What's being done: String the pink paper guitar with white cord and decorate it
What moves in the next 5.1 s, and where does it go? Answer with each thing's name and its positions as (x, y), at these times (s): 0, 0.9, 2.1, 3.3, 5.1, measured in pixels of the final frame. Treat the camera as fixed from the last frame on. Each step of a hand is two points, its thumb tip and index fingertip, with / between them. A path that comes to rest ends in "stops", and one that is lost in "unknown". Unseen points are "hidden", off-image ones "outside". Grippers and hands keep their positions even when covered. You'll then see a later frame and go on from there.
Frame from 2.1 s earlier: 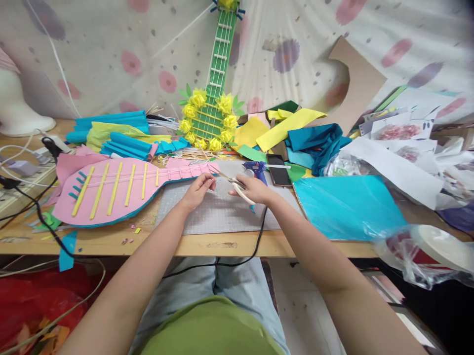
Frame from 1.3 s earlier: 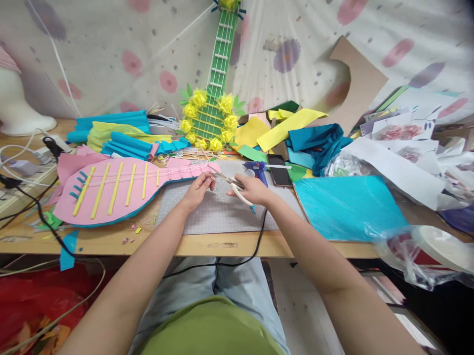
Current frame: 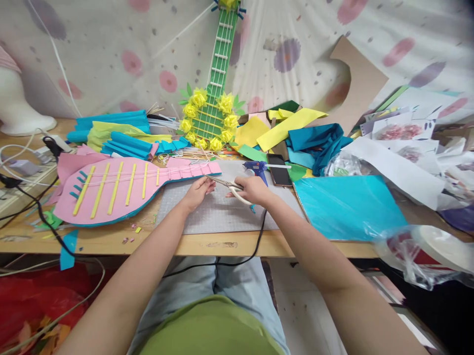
white-handled scissors: (234, 188) (236, 186) (246, 184) stops
left hand: (216, 179)/(212, 186) (215, 178)/(212, 187) (216, 186)/(212, 189) (209, 178)/(209, 184) (207, 167)/(211, 175)
right hand: (228, 193)/(238, 191) (228, 192)/(237, 190) (216, 183)/(216, 179) (217, 181)/(219, 184) (224, 184)/(225, 183)

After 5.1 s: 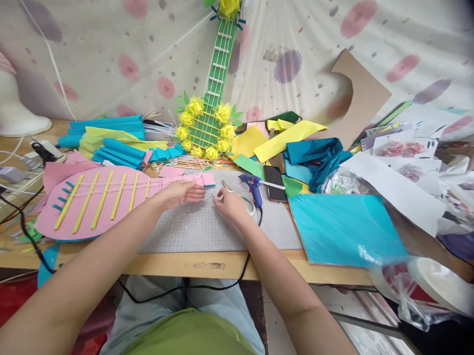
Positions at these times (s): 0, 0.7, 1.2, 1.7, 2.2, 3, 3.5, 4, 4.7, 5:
pink paper guitar: (105, 199) (105, 199) (102, 197) (107, 197) (112, 196) (163, 197) (159, 188) (175, 190) (170, 187) (170, 187)
white cord: (111, 187) (111, 187) (111, 187) (112, 188) (117, 188) (161, 182) (153, 186) (172, 193) (194, 188) (201, 192)
left hand: (199, 181)/(203, 189) (213, 169)/(219, 162) (189, 171)/(184, 174) (184, 187)/(179, 187) (173, 193)/(170, 177) (210, 177)/(199, 167) (179, 145)/(159, 137) (144, 145)/(133, 149) (193, 199)/(195, 196) (193, 196)/(194, 198)
right hand: (216, 198)/(218, 196) (198, 183)/(212, 167) (202, 196)/(198, 202) (204, 185)/(203, 174) (209, 187)/(208, 165) (229, 173)/(228, 152) (185, 188)/(186, 182) (194, 169)/(190, 164) (201, 174)/(199, 173) (207, 194)/(201, 190)

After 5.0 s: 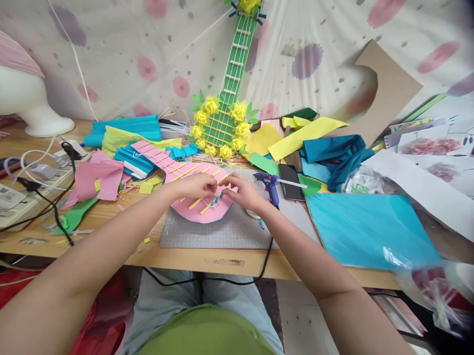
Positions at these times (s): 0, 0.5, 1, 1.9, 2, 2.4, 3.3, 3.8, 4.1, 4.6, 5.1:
white cord: (218, 189) (213, 195) (218, 192) (221, 189) (220, 189) (216, 195) (209, 191) (207, 191) (209, 196) (216, 197) (214, 197)
left hand: (211, 194)/(212, 195) (208, 194)/(212, 193) (212, 188)/(216, 189) (222, 194)/(221, 187) (220, 191)/(219, 188) (215, 195)/(211, 197) (213, 200)/(208, 197) (206, 194)/(204, 194) (204, 193)/(206, 193) (214, 197)/(216, 198) (212, 198)/(211, 197)
right hand: (225, 191)/(220, 188) (219, 204)/(216, 204) (227, 209)/(224, 211) (225, 196)/(225, 193) (225, 197)/(224, 193) (224, 201)/(222, 203) (215, 193)/(216, 194) (213, 198)/(213, 200) (220, 202)/(219, 203) (225, 204)/(224, 206) (225, 204)/(224, 205)

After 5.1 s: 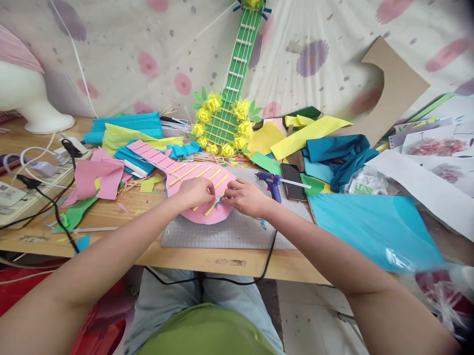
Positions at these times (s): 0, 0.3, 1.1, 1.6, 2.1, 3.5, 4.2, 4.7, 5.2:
white cord: (216, 196) (218, 196) (217, 194) (211, 190) (209, 188) (213, 201) (217, 191) (221, 193) (225, 196)
left hand: (213, 197)/(212, 196) (217, 198)/(215, 194) (217, 200)/(213, 193) (217, 198)/(212, 194) (210, 193)/(204, 196) (210, 206)/(208, 205) (218, 195)/(212, 195) (222, 195)/(215, 202) (222, 207)/(219, 212)
right hand: (227, 203)/(226, 204) (227, 202)/(226, 204) (225, 192)/(223, 196) (219, 195)/(216, 193) (218, 192)/(214, 193) (226, 196)/(220, 196) (226, 194)/(218, 191) (230, 195)/(223, 191) (230, 193)/(225, 192)

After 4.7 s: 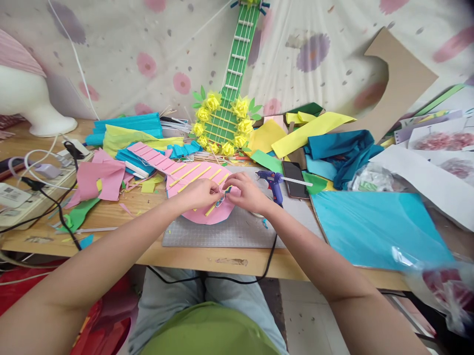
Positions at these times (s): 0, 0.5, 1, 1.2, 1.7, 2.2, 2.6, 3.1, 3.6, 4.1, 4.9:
white cord: (221, 192) (225, 196) (212, 207) (209, 200) (207, 192) (206, 202) (206, 197) (211, 205) (210, 200) (207, 199) (205, 195)
left hand: (223, 195)/(216, 202) (223, 206)/(220, 211) (210, 208)/(212, 212) (209, 201)/(209, 197) (204, 188)/(201, 188) (205, 204)/(199, 204) (211, 190)/(202, 196) (212, 208)/(205, 208) (211, 198)/(205, 193) (206, 192)/(200, 193) (201, 186)/(199, 181)
right hand: (230, 194)/(224, 190) (231, 192)/(225, 191) (227, 204)/(224, 205) (227, 204)/(224, 204) (226, 209)/(219, 208) (226, 208)/(220, 208) (225, 209)/(220, 209) (227, 210)/(218, 207) (225, 213)/(217, 212) (226, 213)/(218, 213) (226, 212)/(219, 208)

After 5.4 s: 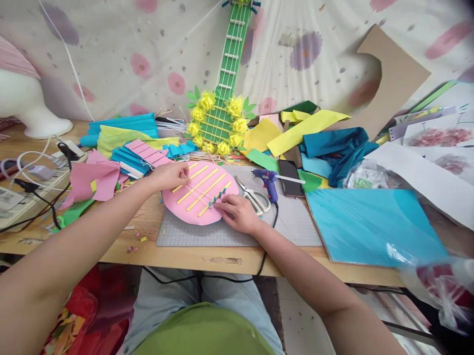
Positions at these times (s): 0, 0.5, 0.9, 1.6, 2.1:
left hand: (190, 180)/(185, 177) (190, 179)/(182, 177) (189, 179)/(183, 177) (184, 173)/(175, 173) (169, 168)/(156, 170)
right hand: (221, 211)/(213, 207) (221, 211)/(213, 207) (223, 211)/(211, 208) (225, 204)/(232, 186) (235, 191)/(237, 177)

